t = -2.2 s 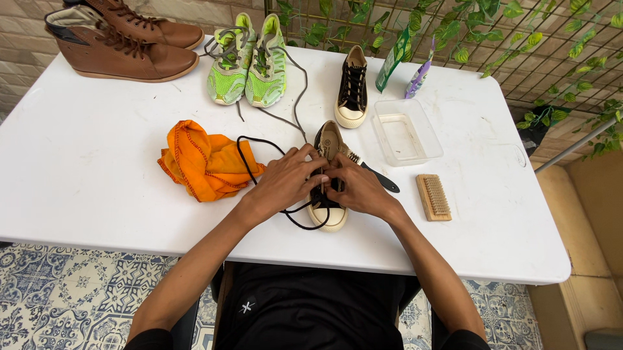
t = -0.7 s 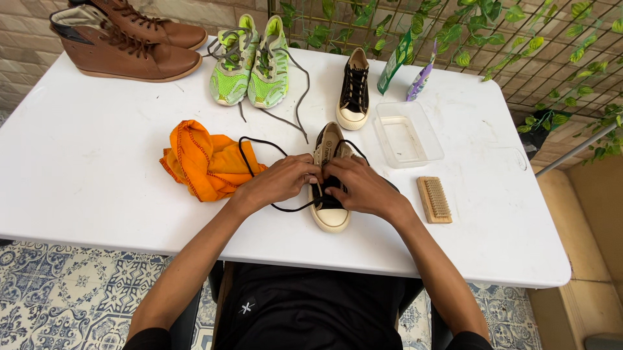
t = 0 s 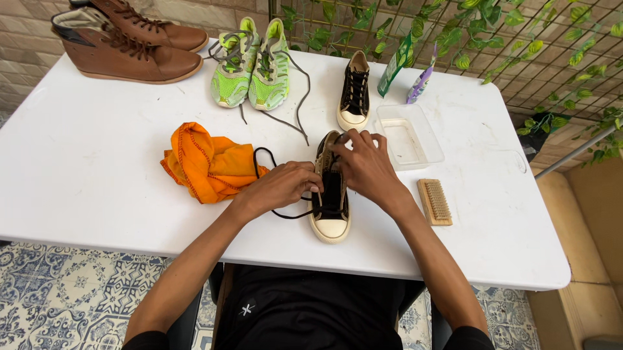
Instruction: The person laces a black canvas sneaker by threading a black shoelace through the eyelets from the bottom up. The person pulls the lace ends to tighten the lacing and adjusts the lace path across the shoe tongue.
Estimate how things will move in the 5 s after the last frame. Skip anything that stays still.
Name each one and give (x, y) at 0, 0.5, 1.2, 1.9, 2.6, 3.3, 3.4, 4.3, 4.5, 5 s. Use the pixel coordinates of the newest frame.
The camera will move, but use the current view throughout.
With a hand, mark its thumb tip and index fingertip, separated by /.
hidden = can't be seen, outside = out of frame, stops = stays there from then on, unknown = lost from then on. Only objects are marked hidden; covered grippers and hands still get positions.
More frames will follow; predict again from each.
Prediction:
black shoelace: (304, 199) (330, 178) (316, 185) (305, 190) (313, 173) (316, 177) (318, 177) (330, 151) (326, 148) (325, 146)
left hand: (316, 184)/(314, 195) (318, 187)/(314, 196) (309, 173)/(313, 185) (310, 173)/(313, 184) (311, 174)/(312, 184) (313, 175)/(315, 185) (313, 175)/(315, 185) (310, 174)/(315, 186) (311, 176)/(314, 187) (323, 190)/(322, 183)
right hand: (344, 163)/(338, 157) (351, 158)/(351, 150) (329, 187)/(331, 185) (326, 189)/(323, 186) (348, 164)/(347, 161) (328, 191)/(329, 192) (330, 182)/(330, 184) (334, 174)/(331, 173) (339, 160)/(339, 162) (339, 162)/(340, 160)

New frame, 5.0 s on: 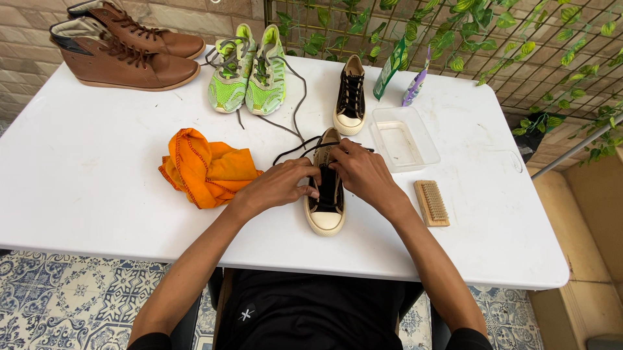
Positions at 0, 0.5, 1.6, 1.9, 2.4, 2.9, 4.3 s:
black shoelace: (321, 150) (334, 157) (319, 166) (313, 168) (303, 158) (291, 184) (261, 186)
left hand: (320, 192)/(319, 186) (328, 178)/(327, 180) (314, 126)/(325, 155) (315, 150)/(319, 162) (246, 168)/(247, 180) (292, 134)/(300, 128) (326, 193)/(325, 196)
right hand: (335, 165)/(336, 163) (345, 142)/(344, 138) (300, 187)/(291, 185) (324, 149)/(311, 168) (411, 99)/(393, 110) (348, 139)/(336, 148) (344, 188)/(345, 194)

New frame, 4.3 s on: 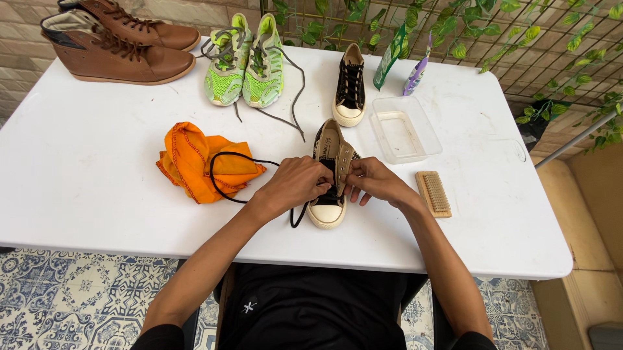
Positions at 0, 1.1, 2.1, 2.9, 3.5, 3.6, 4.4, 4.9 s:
black shoelace: (258, 180) (258, 179) (326, 186) (347, 187) (344, 189) (345, 191) (357, 186) (383, 184)
left hand: (324, 187)/(324, 189) (328, 186)/(330, 190) (321, 188)/(318, 194) (303, 171)/(312, 180) (302, 169)/(311, 179) (306, 165)/(318, 174) (300, 151)/(316, 163) (307, 161)/(311, 168)
right hand: (342, 181)/(344, 187) (347, 189)/(346, 187) (404, 185)/(404, 190) (394, 196)/(389, 187) (396, 199)/(395, 202) (376, 192)/(374, 188) (385, 190)/(381, 180) (400, 188)/(393, 186)

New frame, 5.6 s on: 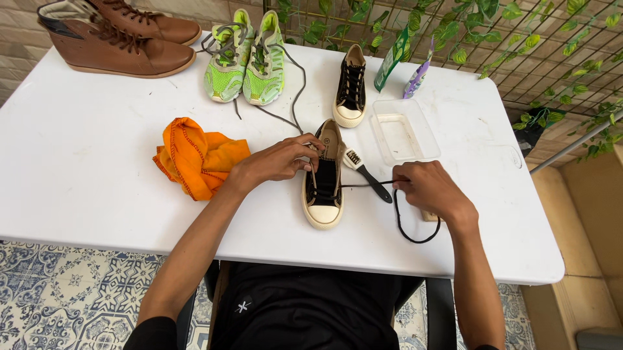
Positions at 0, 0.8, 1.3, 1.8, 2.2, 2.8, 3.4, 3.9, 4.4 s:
black shoelace: (392, 190) (399, 201) (399, 200) (398, 201) (399, 191) (376, 142) (362, 144) (327, 140) (297, 168)
left hand: (310, 167)/(313, 173) (313, 170)/(313, 180) (340, 178)/(329, 178) (349, 192)/(348, 173) (380, 175)/(379, 170) (340, 138)/(340, 139) (352, 146)/(359, 143) (250, 113)/(256, 110) (323, 150)/(326, 152)
right hand: (398, 186)/(394, 186) (350, 190)/(355, 200) (349, 194)/(349, 200) (359, 181)/(363, 184) (380, 166)/(377, 157) (407, 145)/(404, 139) (372, 145)/(370, 143) (405, 148)/(398, 141) (342, 154)/(350, 144)

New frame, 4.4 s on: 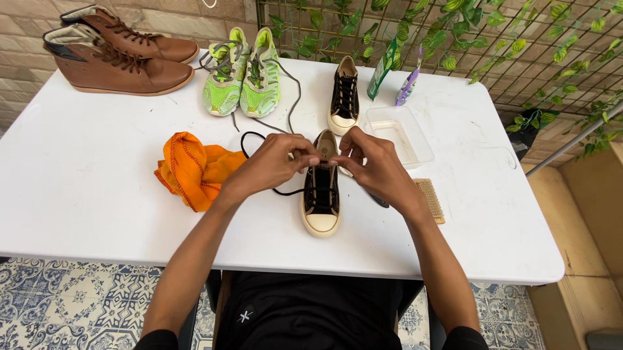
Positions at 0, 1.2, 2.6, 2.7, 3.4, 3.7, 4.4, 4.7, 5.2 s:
black shoelace: (292, 175) (283, 174) (274, 179) (275, 178) (276, 181) (276, 181) (277, 178) (280, 177) (315, 183)
left hand: (316, 156)/(319, 159) (310, 166)/(312, 163) (303, 186)/(301, 193) (303, 186)/(301, 193) (313, 182)/(307, 188) stops
right hand: (335, 160)/(341, 150) (318, 171)/(316, 173) (320, 188)/(319, 185) (319, 188)/(319, 185) (325, 186)/(324, 188) (325, 188)/(324, 184) (326, 183)/(326, 179) (328, 176)/(332, 178) (364, 174)/(363, 168)

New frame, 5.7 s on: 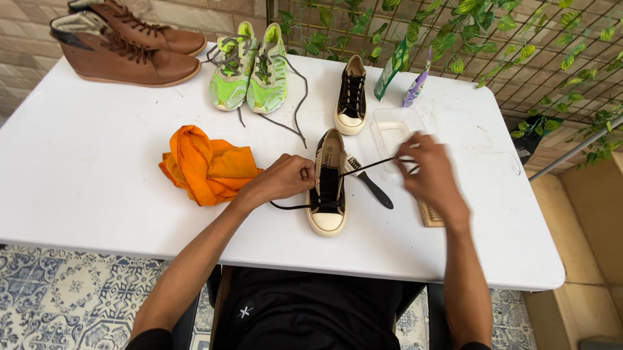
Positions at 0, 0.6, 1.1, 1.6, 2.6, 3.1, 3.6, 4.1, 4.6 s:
black shoelace: (346, 174) (338, 198) (341, 180) (367, 160) (373, 176) (378, 179) (375, 179) (379, 185) (373, 163)
left hand: (314, 183)/(311, 186) (314, 182)/(312, 186) (315, 184)/(313, 187) (316, 184)/(313, 187) (323, 184)/(326, 187) (318, 186)/(332, 186) (302, 185)/(326, 190) (341, 179)/(340, 159) (326, 160)/(328, 160)
right hand: (388, 166)/(390, 167) (334, 182)/(333, 183) (355, 176)/(349, 161) (372, 152)/(375, 151) (338, 180)/(337, 181) (345, 177)/(344, 176) (345, 165)/(344, 164) (355, 168)/(352, 156) (369, 162)/(369, 160)

